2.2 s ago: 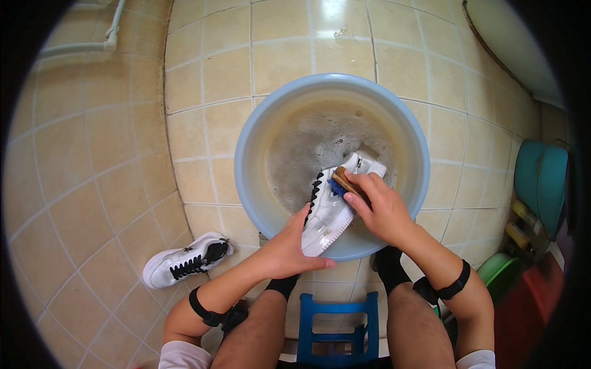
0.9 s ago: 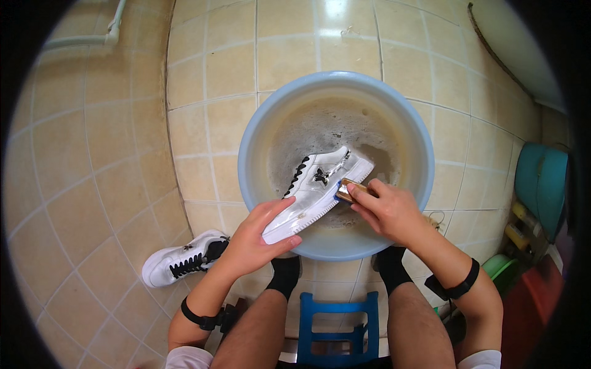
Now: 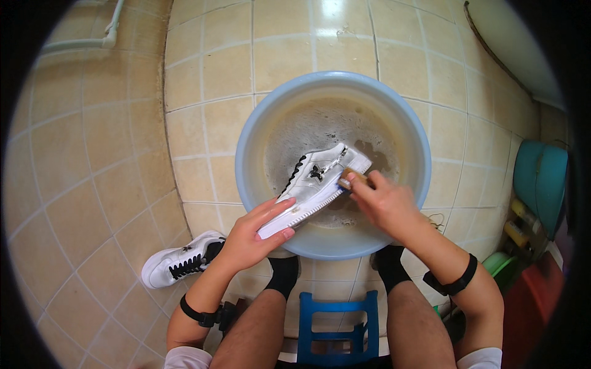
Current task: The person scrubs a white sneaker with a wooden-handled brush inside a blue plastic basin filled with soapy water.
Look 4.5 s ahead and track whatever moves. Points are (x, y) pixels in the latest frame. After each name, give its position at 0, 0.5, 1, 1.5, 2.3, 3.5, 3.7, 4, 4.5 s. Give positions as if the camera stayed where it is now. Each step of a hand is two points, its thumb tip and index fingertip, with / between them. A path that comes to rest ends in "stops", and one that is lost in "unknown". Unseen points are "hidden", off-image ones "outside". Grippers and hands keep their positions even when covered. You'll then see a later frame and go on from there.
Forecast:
white sneaker with black laces: (312, 188) (312, 189) (314, 186) (306, 191) (309, 190) (290, 168) stops
wooden-handled scrub brush: (356, 181) (367, 176) (372, 194) (367, 198) (359, 211) (333, 194) (333, 193) (335, 197) (340, 198)
left hand: (295, 241)/(295, 208) (298, 248)/(276, 197) (278, 260)/(270, 231) (275, 260)/(274, 235) (265, 260)/(275, 231) (251, 240)/(259, 206) (250, 238)/(252, 210) (255, 239)/(258, 222) (256, 238)/(255, 223)
right hand: (358, 205)/(352, 184) (370, 198)/(363, 180) (353, 223)/(337, 193) (351, 232)/(333, 204) (341, 248)/(323, 217) (313, 222)/(297, 189) (315, 223)/(298, 188) (318, 226)/(301, 192) (321, 228)/(306, 195)

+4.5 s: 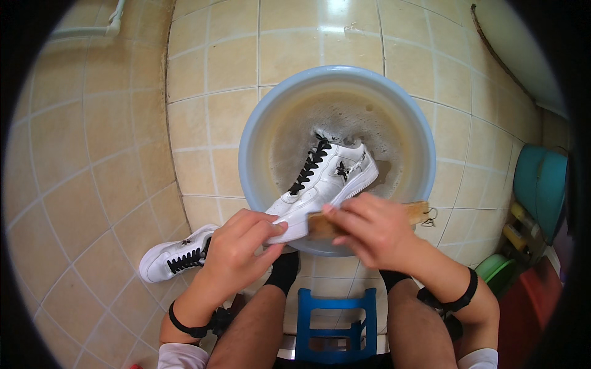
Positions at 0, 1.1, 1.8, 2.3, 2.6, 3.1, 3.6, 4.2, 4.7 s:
white sneaker with black laces: (319, 184) (333, 194) (341, 213) (343, 213) (345, 213) (346, 217) (345, 217) (339, 216) (338, 211)
wooden-handled scrub brush: (365, 219) (377, 227) (400, 228) (394, 233) (389, 249) (377, 229) (377, 220) (359, 236) (381, 202)
left hand: (279, 252)/(282, 240) (290, 263)/(309, 245) (297, 280)/(316, 261) (303, 281)/(319, 262) (310, 285)/(319, 268) (315, 287)/(326, 269) (313, 285)/(320, 266) (304, 283)/(305, 265) (308, 280)/(305, 260)
right hand: (343, 244)/(333, 213) (357, 252)/(350, 220) (376, 255)/(371, 226) (372, 255)/(370, 224) (364, 269)/(364, 238) (376, 253)/(380, 223) (379, 244)/(378, 211) (365, 256)/(364, 219) (380, 225)/(385, 192)

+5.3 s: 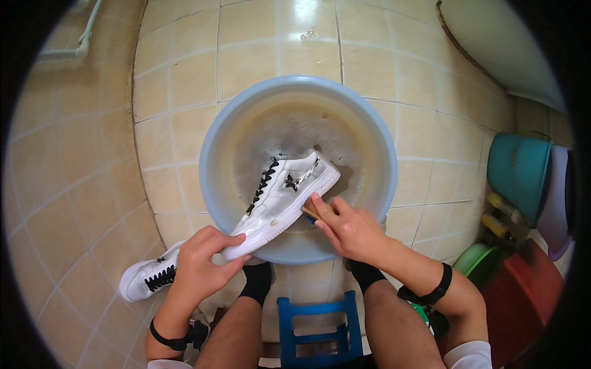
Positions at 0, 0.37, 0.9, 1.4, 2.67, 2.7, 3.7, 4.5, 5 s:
white sneaker with black laces: (280, 199) (281, 196) (282, 197) (284, 199) (290, 196) (290, 196) (297, 194) (301, 188) (301, 187)
wooden-handled scrub brush: (316, 211) (325, 187) (319, 202) (339, 185) (320, 202) (316, 206) (309, 223) (331, 193) (327, 196)
left hand: (249, 269)/(245, 249) (253, 268)/(247, 247) (254, 271)/(249, 248) (255, 271)/(249, 249) (271, 263)/(262, 241) (270, 263)/(261, 242) (274, 263)/(271, 240) (278, 257)/(269, 233) (282, 254)/(273, 232)
right hand: (324, 229)/(319, 198) (327, 207)/(326, 177) (329, 222)/(321, 191) (339, 210)/(335, 181) (327, 226)/(315, 193) (324, 231)/(311, 198) (322, 248)/(302, 219) (332, 221)/(319, 191) (330, 225)/(315, 194)

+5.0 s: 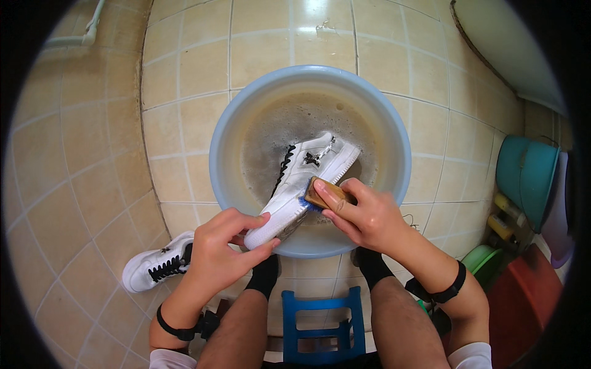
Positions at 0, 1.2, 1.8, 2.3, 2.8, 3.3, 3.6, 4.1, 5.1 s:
white sneaker with black laces: (299, 184) (307, 182) (309, 184) (297, 193) (300, 190) (297, 191) (293, 201) (296, 197) (298, 200)
wooden-handled scrub brush: (326, 195) (324, 185) (346, 172) (311, 206) (326, 193) (322, 199) (338, 182) (337, 172) (326, 183)
left hand: (277, 253)/(269, 230) (283, 252)/(272, 218) (275, 253)/(272, 214) (261, 259)/(254, 222) (264, 257)/(259, 221) (266, 264)/(265, 223) (278, 269)/(271, 218) (298, 251)/(274, 201) (300, 249)/(278, 207)
right hand: (329, 224)/(312, 193) (328, 210)/(319, 177) (341, 197)/(335, 167) (315, 228)/(303, 197) (329, 218)/(317, 189) (327, 220)/(315, 192) (337, 206)/(329, 177) (338, 198)/(330, 169) (329, 206)/(318, 179)

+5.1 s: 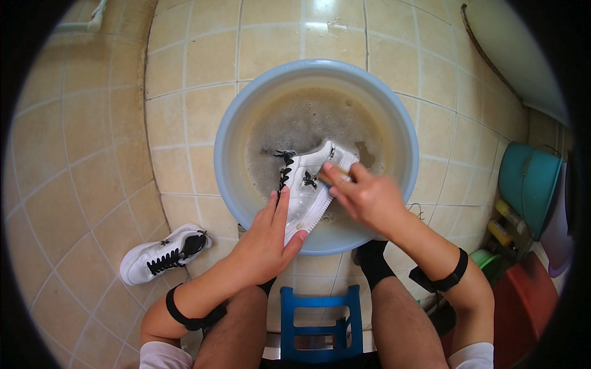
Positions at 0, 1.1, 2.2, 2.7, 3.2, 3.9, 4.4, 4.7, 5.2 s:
wooden-handled scrub brush: (335, 176) (340, 193) (349, 191) (340, 201) (334, 206) (327, 212) (338, 205) (337, 208) (326, 223)
left hand: (306, 244)/(285, 199) (315, 240)/(297, 192) (307, 242)/(289, 194) (310, 252)/(289, 192) (309, 253)/(292, 192) stops
right hand: (337, 200)/(327, 172) (347, 212)/(338, 186) (351, 212)/(347, 185) (344, 223)/(338, 195) (340, 233)/(325, 203) (335, 239)/(320, 207) (343, 234)/(329, 204) (341, 240)/(326, 212) (336, 249)/(319, 219)

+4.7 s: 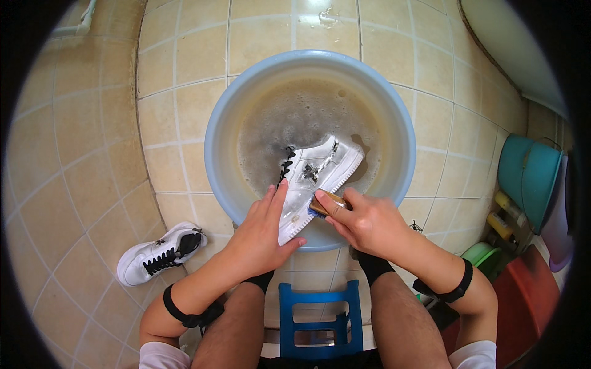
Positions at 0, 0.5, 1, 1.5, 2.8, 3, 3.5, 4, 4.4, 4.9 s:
white sneaker with black laces: (308, 188) (307, 189) (308, 189) (305, 189) (292, 184) (290, 187) (281, 189) (284, 188) (286, 187) (285, 184)
wooden-handled scrub brush: (330, 204) (319, 220) (331, 200) (344, 182) (349, 160) (344, 157) (335, 161) (338, 161) (340, 157) (330, 170)
left hand: (305, 252)/(287, 190) (302, 253)/(285, 191) (303, 254)/(285, 192) (308, 249)/(284, 189) (297, 236)/(266, 179) (297, 242)/(269, 180) (289, 243)/(264, 175) stops
right hand: (334, 237)/(319, 208) (330, 246)/(311, 215) (336, 230)/(323, 200) (347, 206)/(338, 178) (349, 178)/(349, 152) (347, 175)/(347, 154) (336, 183)/(335, 162) (337, 186)/(337, 166) (338, 178)/(338, 159) (332, 187)/(332, 171)

